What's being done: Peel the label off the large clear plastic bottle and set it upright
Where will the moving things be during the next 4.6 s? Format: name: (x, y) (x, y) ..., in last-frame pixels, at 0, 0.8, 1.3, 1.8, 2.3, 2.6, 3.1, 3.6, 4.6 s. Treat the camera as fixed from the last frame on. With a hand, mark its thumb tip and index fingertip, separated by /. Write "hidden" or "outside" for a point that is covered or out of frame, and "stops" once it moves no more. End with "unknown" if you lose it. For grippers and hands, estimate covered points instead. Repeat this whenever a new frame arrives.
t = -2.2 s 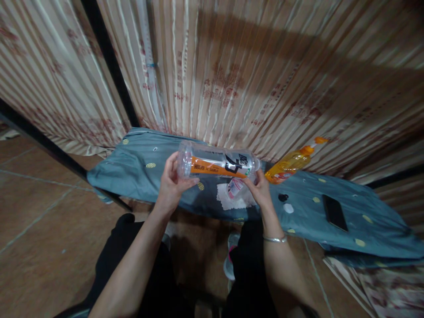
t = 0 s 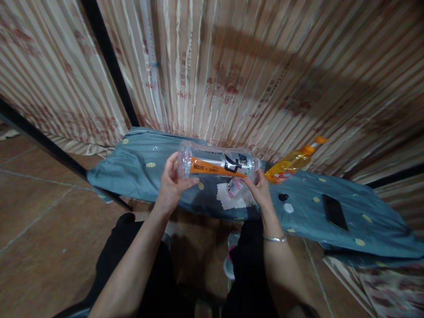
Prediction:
left hand: (201, 181)/(182, 153) (199, 181)/(182, 156) (198, 180)/(183, 158) (196, 177)/(184, 155) (194, 172)/(183, 147) (195, 173)/(184, 146) (196, 176)/(183, 147) stops

